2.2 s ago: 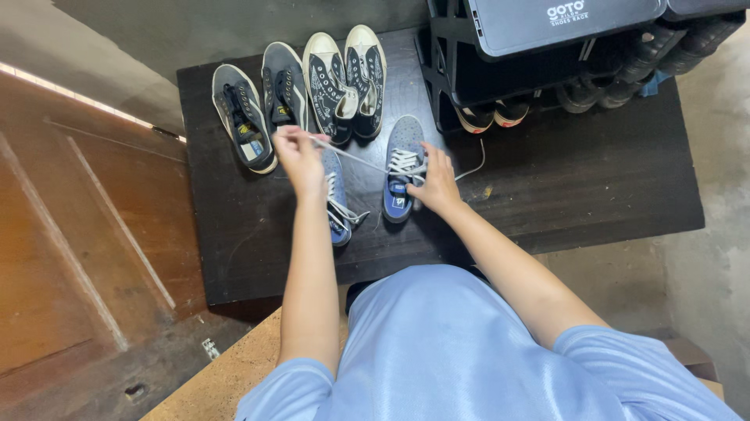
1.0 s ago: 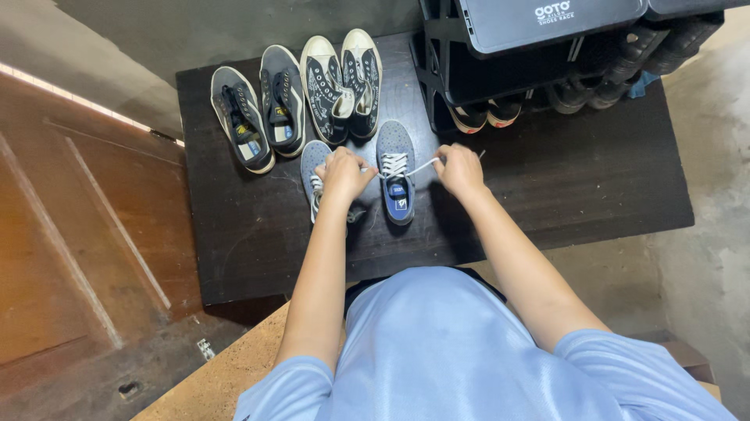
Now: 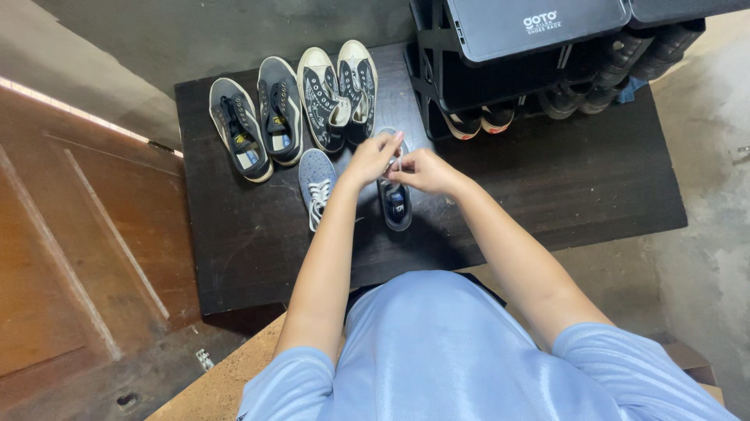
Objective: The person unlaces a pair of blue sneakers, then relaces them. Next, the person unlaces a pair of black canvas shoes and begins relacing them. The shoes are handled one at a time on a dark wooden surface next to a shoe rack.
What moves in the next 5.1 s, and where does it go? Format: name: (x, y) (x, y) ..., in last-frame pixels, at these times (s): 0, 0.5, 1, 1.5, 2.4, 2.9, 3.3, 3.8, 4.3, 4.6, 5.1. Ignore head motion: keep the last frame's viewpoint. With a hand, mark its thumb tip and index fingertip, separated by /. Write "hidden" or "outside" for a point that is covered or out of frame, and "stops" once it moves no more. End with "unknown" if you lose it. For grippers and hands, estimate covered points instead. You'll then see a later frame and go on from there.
left hand: (399, 137)/(398, 153) (396, 150)/(399, 170) (323, 161)/(324, 163) (374, 179)/(363, 169) (387, 168)/(390, 165) (390, 173)/(398, 157) (395, 171)/(397, 152) (388, 170)/(384, 159) (387, 167)/(387, 165) (363, 172)/(361, 175) (332, 194)/(316, 180)
right hand: (392, 178)/(390, 178) (394, 168)/(394, 162) (459, 149)/(456, 159) (410, 173)/(418, 162) (399, 162)/(392, 155) (400, 166)/(394, 164) (398, 162)/(397, 171) (399, 172)/(401, 164) (401, 171)/(404, 166) (429, 177)/(433, 177) (398, 203)/(414, 168)

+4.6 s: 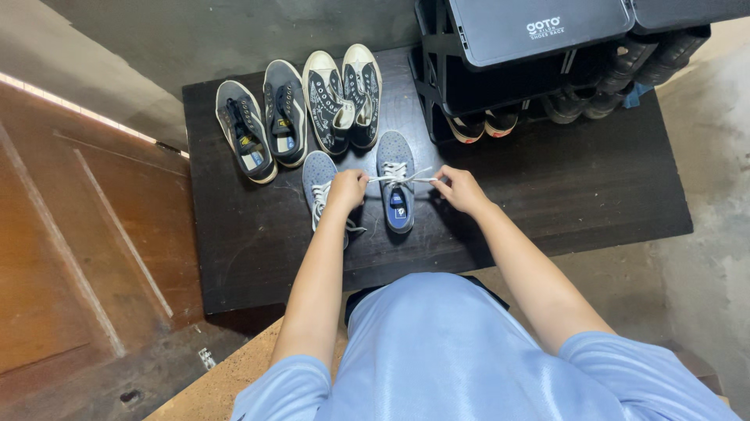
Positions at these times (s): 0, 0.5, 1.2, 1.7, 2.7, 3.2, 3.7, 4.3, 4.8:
blue sneaker with white laces: (396, 181) (398, 184) (415, 193) (425, 187) (544, 135) (562, 96) (546, 85) (553, 81) (557, 81)
blue sneaker with white laces: (320, 193) (326, 198) (369, 211) (392, 185) (503, 132) (528, 101) (514, 88) stops
left hand: (366, 177)/(364, 181) (336, 199)/(319, 185) (359, 240)/(353, 215) (393, 223)/(377, 200) (496, 212)/(494, 195) (518, 147)/(516, 124) (516, 108)/(515, 81) (521, 103)/(503, 70) (386, 156)/(369, 132)
right hand: (431, 181)/(436, 181) (401, 208)/(416, 173) (431, 214)/(435, 191) (425, 223)/(445, 195) (517, 201)/(543, 193) (543, 134)/(566, 110) (534, 100)/(554, 68) (537, 97)/(582, 63) (404, 171)/(411, 137)

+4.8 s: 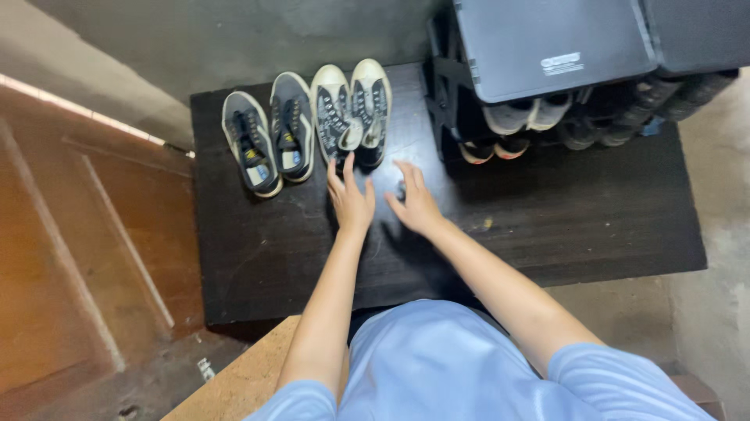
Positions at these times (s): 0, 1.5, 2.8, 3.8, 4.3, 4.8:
black canvas shoe with white toe cap: (370, 111) (373, 187) (384, 220) (391, 219) stops
white shoelace: hidden hidden (381, 209) (354, 198) (377, 194) (339, 210)
left hand: (370, 179)/(352, 156) (380, 215)/(376, 195) (387, 221)/(380, 190) (366, 215)/(355, 165) (338, 191)/(335, 185) (368, 222)/(367, 192)
right hand: (387, 195)/(395, 161) (389, 207)/(390, 192) (394, 211)/(391, 199) (418, 198)/(416, 191) (425, 208)/(424, 200) (404, 220)/(404, 211)

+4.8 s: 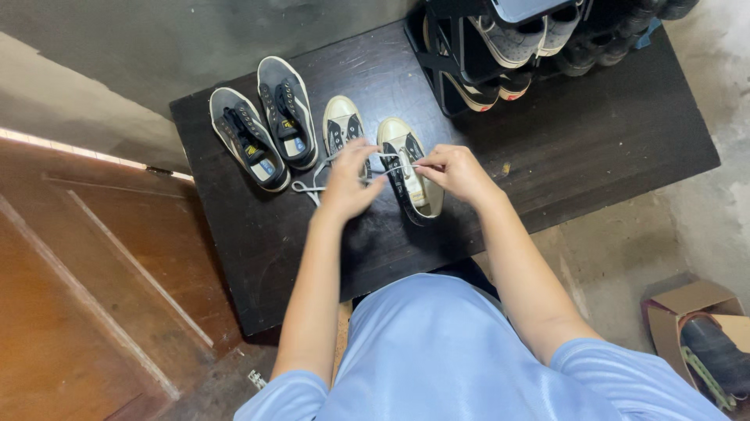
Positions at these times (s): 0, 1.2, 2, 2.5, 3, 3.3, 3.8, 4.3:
white shoelace: (352, 173) (337, 166) (337, 170) (362, 158) (459, 138) (473, 148) (461, 150) (477, 151)
left hand: (384, 180)/(378, 149) (405, 152)/(402, 156) (408, 154)/(404, 153) (404, 153)/(401, 153) (401, 153)/(397, 156) (403, 154)/(399, 158) (398, 155)/(392, 158) (403, 157)/(391, 154)
right hand: (419, 172)/(418, 163) (414, 161)/(413, 151) (422, 148)/(417, 150) (448, 141)/(448, 131) (529, 126)/(528, 122) (437, 145)/(437, 127) (473, 134)/(468, 132) (412, 152)/(412, 149)

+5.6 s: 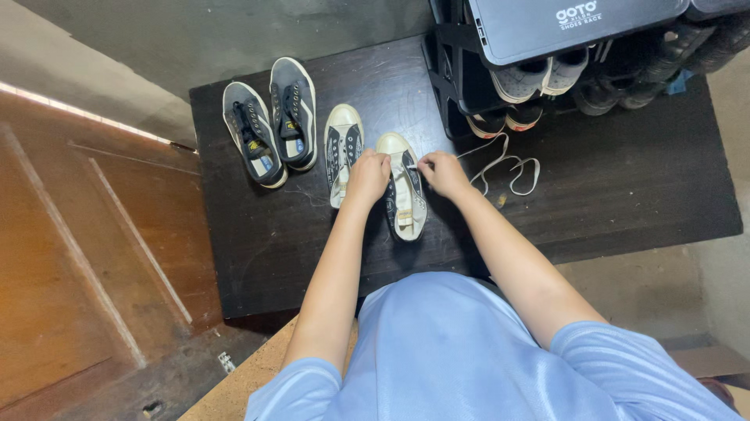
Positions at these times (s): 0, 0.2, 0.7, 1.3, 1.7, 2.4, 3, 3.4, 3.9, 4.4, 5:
white shoelace: (498, 167) (494, 165) (495, 171) (490, 172) (491, 170) (492, 171) (481, 166) (479, 171) (465, 175) (462, 175) (449, 188)
left hand: (389, 158)/(388, 160) (388, 166)/(388, 160) (391, 170)/(383, 163) (389, 187)/(377, 170) (379, 185)/(376, 172) (380, 181)/(378, 173) (306, 126)/(310, 126) (380, 170)/(383, 161) (334, 145)/(325, 135) (386, 171)/(386, 171) (373, 116)/(370, 121)
right hand: (421, 165)/(422, 162) (440, 157)/(443, 157) (391, 173)/(383, 164) (396, 168)/(396, 166) (392, 174)/(389, 171) (387, 174)/(388, 172) (403, 178)/(403, 156) (404, 179)/(409, 160) (405, 178)/(410, 160) (406, 168)/(409, 166) (406, 167)/(417, 170)

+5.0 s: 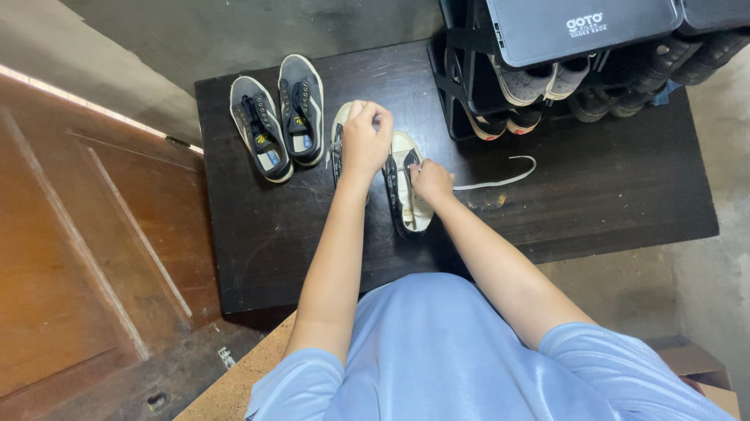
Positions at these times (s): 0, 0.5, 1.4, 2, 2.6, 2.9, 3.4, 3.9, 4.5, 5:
white shoelace: (459, 186) (433, 179) (432, 173) (419, 144) (409, 142) (420, 155) (419, 156) (414, 158) (420, 162) (425, 161)
left hand: (388, 112)/(385, 118) (420, 145)/(415, 145) (409, 163)/(421, 145) (398, 155)/(392, 121) (372, 141)/(367, 136) (428, 156)/(436, 144) (404, 157)/(401, 155) (404, 164)/(401, 160) (423, 169)/(423, 152) (423, 164)/(423, 154)
right hand: (412, 166)/(422, 169) (413, 142)/(411, 163) (415, 150)/(416, 161) (436, 138)/(436, 147) (443, 146)/(443, 157) (424, 166)/(425, 172) (439, 156)/(434, 150) stops

